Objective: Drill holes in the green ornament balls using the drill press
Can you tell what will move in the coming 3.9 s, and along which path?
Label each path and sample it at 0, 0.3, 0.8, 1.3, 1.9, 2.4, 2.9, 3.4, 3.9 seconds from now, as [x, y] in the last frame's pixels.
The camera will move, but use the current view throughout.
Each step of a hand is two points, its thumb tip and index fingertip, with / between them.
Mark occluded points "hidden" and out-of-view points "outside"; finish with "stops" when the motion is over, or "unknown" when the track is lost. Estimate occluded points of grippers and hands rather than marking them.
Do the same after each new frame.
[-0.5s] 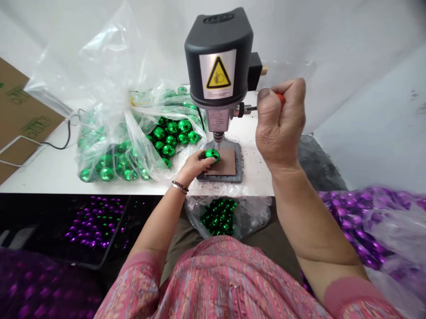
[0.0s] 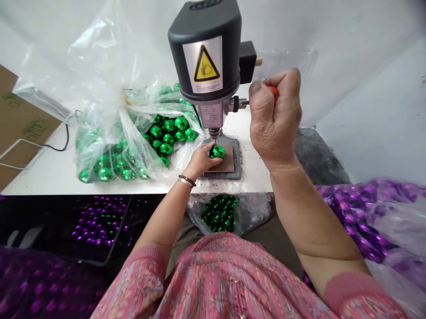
drill press lever with red knob: [270, 94] [268, 106] [261, 131] [257, 136] [271, 90] [270, 96] [271, 95] [270, 94] [270, 100]
shiny green ornament ball: [218, 152] [218, 153] [218, 153] [217, 152] [214, 176] hidden hidden hidden hidden
shiny green ornament ball: [190, 134] [190, 134] [190, 134] [190, 134] [190, 134] [189, 137] [204, 153] [214, 152] [217, 153]
left hand: [219, 160]/[215, 144] [220, 160]/[216, 144] [221, 160]/[216, 144] [221, 161]/[216, 144] [202, 157]/[202, 146] [196, 138]/[187, 134] [210, 156]/[206, 148] [219, 160]/[213, 145] [223, 161]/[217, 145]
right hand: [251, 82]/[264, 96] [253, 97]/[260, 109] [250, 127]/[252, 131] [249, 135]/[250, 135] [259, 76]/[264, 94] [258, 84]/[261, 98] [257, 81]/[263, 98] [255, 80]/[259, 97] [255, 91]/[262, 103]

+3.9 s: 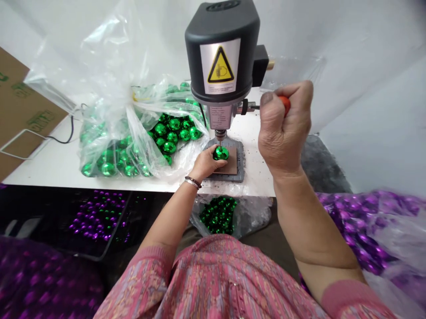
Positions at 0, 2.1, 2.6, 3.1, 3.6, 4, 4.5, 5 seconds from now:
drill press lever with red knob: [282, 105] [284, 100] [283, 103] [281, 104] [272, 130] [267, 138] [268, 136] hidden
shiny green ornament ball: [221, 154] [222, 225] hidden hidden hidden hidden hidden hidden
shiny green ornament ball: [195, 133] hidden [210, 157] [219, 155] [221, 154] [220, 155] [219, 155] [210, 186]
right hand: [268, 95]/[273, 108] [269, 88]/[272, 100] [269, 91]/[269, 102] [266, 91]/[270, 102] [258, 122]/[263, 125] [257, 133]/[259, 133] [261, 132]/[260, 131] unknown

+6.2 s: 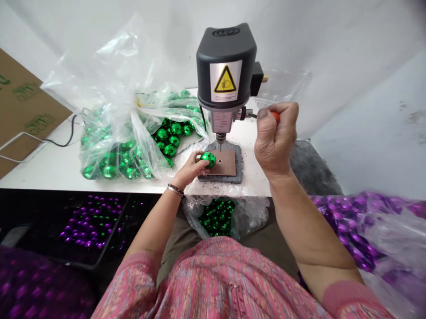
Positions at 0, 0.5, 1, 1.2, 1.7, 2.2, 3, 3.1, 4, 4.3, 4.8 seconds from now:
drill press lever with red knob: [273, 117] [277, 96] [277, 102] [273, 118] [265, 137] [262, 144] [274, 115] [274, 115] [274, 116] [276, 107] [281, 74]
shiny green ornament ball: [208, 159] [218, 156] [222, 156] [222, 157] [221, 157] [219, 156] [214, 208] hidden hidden hidden hidden
shiny green ornament ball: hidden hidden hidden hidden hidden hidden hidden [166, 147] [211, 160] [214, 157] [218, 157]
left hand: [209, 161]/[205, 153] [219, 161]/[216, 150] [224, 164]/[219, 147] [224, 164]/[219, 147] [224, 163]/[220, 147] [224, 164]/[220, 148] [181, 153]/[181, 146] [173, 150]/[171, 144] [213, 161]/[211, 151] [216, 162]/[213, 151] [219, 163]/[217, 149]
right hand: [264, 112]/[261, 116] [262, 83]/[266, 97] [266, 88]/[272, 105] [263, 106]/[264, 117] [257, 133]/[256, 135] [256, 141]/[255, 140] [267, 108]/[269, 118] unknown

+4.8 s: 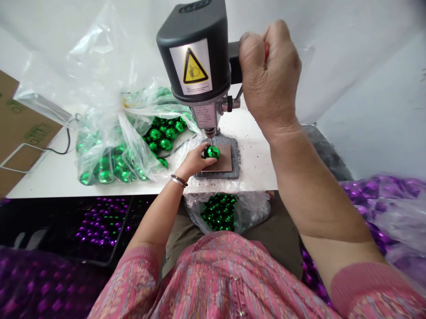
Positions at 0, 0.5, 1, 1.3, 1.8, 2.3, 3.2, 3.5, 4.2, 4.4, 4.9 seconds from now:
drill press lever with red knob: [264, 51] [262, 78] [253, 127] [251, 133] [250, 141] [259, 92] [262, 93] [262, 93] [261, 39] [262, 38] [262, 83]
shiny green ornament ball: [212, 153] [214, 151] [216, 152] [216, 152] [216, 152] [214, 189] hidden hidden hidden hidden hidden
shiny green ornament ball: [166, 144] [166, 144] [166, 144] [166, 144] [166, 144] [166, 144] [196, 155] [202, 152] [209, 151] [212, 152] [216, 152]
left hand: [214, 159]/[211, 145] [218, 159]/[213, 142] [219, 159]/[213, 143] [219, 159]/[214, 143] [219, 160]/[215, 143] [198, 164]/[196, 150] [195, 154]/[194, 148] [203, 153]/[196, 148] [213, 155]/[208, 146] [216, 159]/[210, 145] [218, 161]/[212, 145]
right hand: [242, 30]/[263, 52] [244, 62]/[262, 77] [243, 125]/[243, 129] [243, 130]/[242, 131] [245, 132]/[244, 134] [254, 79]/[256, 96] [248, 82]/[249, 95] [248, 80]/[248, 95] [254, 13]/[260, 38] [254, 13]/[259, 38] [244, 74]/[261, 83]

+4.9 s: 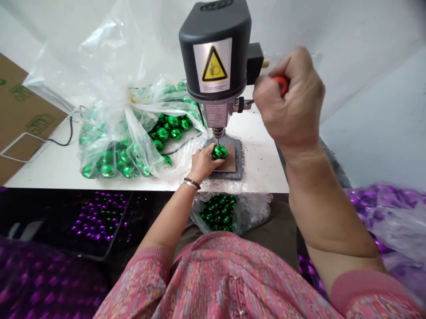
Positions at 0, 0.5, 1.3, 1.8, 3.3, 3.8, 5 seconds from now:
drill press lever with red knob: [278, 86] [263, 130] [260, 137] [273, 98] [277, 90] [278, 88] [266, 125]
shiny green ornament ball: [220, 152] [219, 152] [219, 153] [210, 182] hidden hidden hidden
left hand: [222, 161]/[217, 145] [223, 161]/[218, 144] [222, 161]/[218, 145] [191, 167]/[193, 152] [213, 159]/[212, 148] [220, 158]/[219, 144] [224, 159]/[219, 144]
right hand: [260, 76]/[278, 85] [253, 124]/[249, 129] [255, 128]/[249, 131] [266, 86]/[261, 102] [262, 68]/[262, 95] [262, 68]/[271, 92] [253, 115]/[255, 124]

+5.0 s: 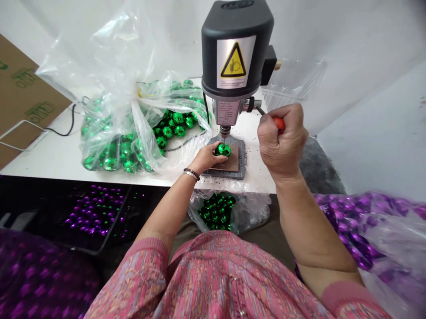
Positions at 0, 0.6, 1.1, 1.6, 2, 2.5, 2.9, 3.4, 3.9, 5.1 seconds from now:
drill press lever with red knob: [277, 124] [270, 135] [285, 110] [285, 109] [285, 108] [285, 110] [295, 74] [296, 39] [297, 72] [267, 140]
shiny green ornament ball: [224, 151] [224, 150] [223, 152] [224, 223] hidden hidden hidden hidden hidden hidden
shiny green ornament ball: [180, 131] [180, 131] [180, 131] [177, 132] [185, 130] [203, 151] [216, 151] [220, 151] stops
left hand: [227, 158]/[223, 143] [227, 158]/[223, 143] [225, 160]/[222, 145] [180, 138]/[177, 128] [190, 134]/[183, 126] [201, 151]/[201, 139] [218, 154]/[215, 142] [223, 157]/[219, 142] [227, 159]/[222, 142] [226, 160]/[223, 143]
right hand: [265, 113]/[265, 122] [263, 128]/[260, 131] [276, 102]/[270, 114] unknown

